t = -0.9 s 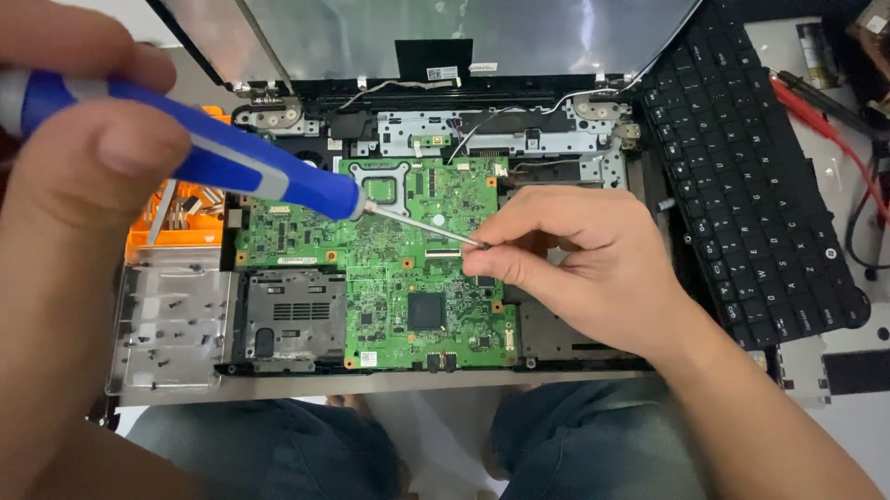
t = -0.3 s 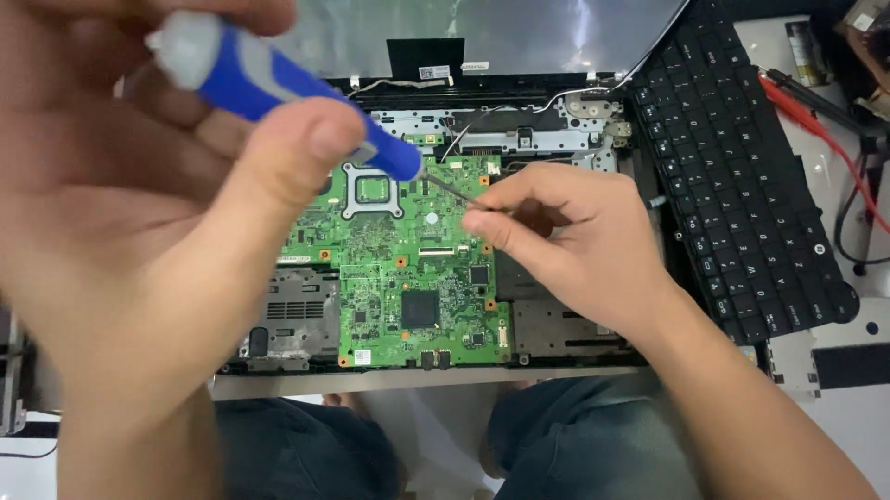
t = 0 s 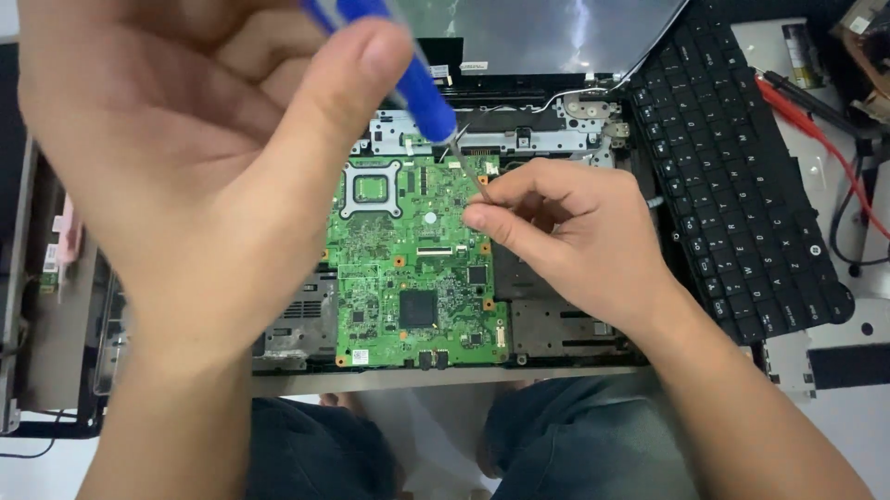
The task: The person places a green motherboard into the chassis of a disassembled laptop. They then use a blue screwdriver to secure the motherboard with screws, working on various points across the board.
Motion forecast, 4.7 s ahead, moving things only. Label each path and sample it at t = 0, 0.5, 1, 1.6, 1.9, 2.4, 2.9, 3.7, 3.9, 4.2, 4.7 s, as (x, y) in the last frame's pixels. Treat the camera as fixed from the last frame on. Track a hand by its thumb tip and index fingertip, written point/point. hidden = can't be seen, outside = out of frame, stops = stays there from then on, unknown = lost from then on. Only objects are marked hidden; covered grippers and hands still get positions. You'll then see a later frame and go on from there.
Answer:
blue screwdriver: (414, 86) (478, 84) (501, 99) (490, 113) (502, 122) (508, 119) (510, 130) (514, 125) (526, 118) (528, 114) (527, 106)
left hand: (299, 48)/outside (501, 64)/(449, 4) (528, 96)/(489, 30) (487, 119)/(514, 43) (552, 126)/(526, 61) (544, 100)/(577, 70) (605, 142)/(570, 66) (547, 157)/(514, 87) (542, 166)/(514, 98) (536, 164)/(513, 101) (522, 158)/(510, 95)
right hand: (472, 215)/(476, 215) (501, 234)/(498, 209) (490, 251)/(492, 212) (512, 212)/(494, 200) (530, 184)/(516, 171) (499, 194)/(499, 194) (501, 189)/(509, 188) (508, 196)/(517, 196) (503, 190)/(507, 198) (498, 191)/(507, 187) (500, 195)/(523, 198)

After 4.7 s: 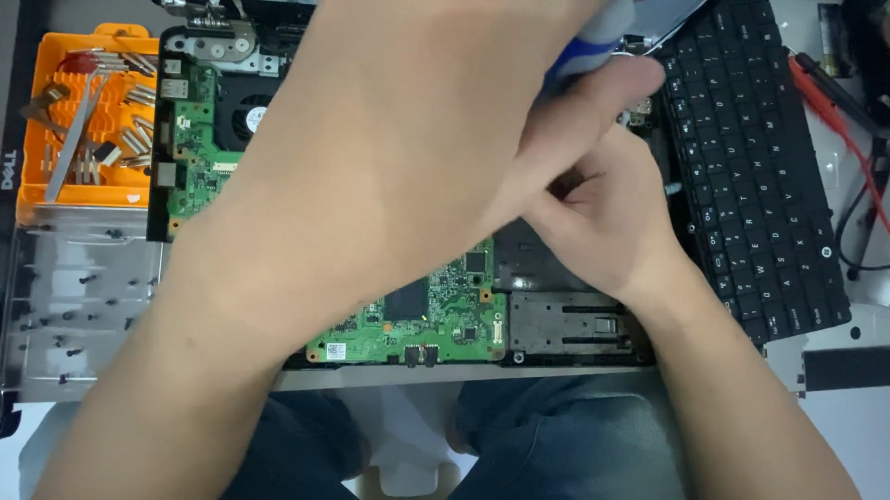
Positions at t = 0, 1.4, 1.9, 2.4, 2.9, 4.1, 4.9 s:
blue screwdriver: (570, 67) (561, 60) (557, 58) (591, 93) (586, 88) (585, 82) (582, 64)
left hand: (573, 137)/(573, 46) (492, 141)/(525, 44) (471, 143)/(518, 46) (488, 153)/(551, 65) (553, 139)/(668, 32) (635, 62)/outside (610, 71)/outside
right hand: (510, 176)/(538, 182) (507, 168)/(512, 171) (504, 170)/(508, 181) (511, 177)/(525, 195) (514, 181)/(527, 193) (511, 175)/(534, 189) (502, 181)/(525, 189)

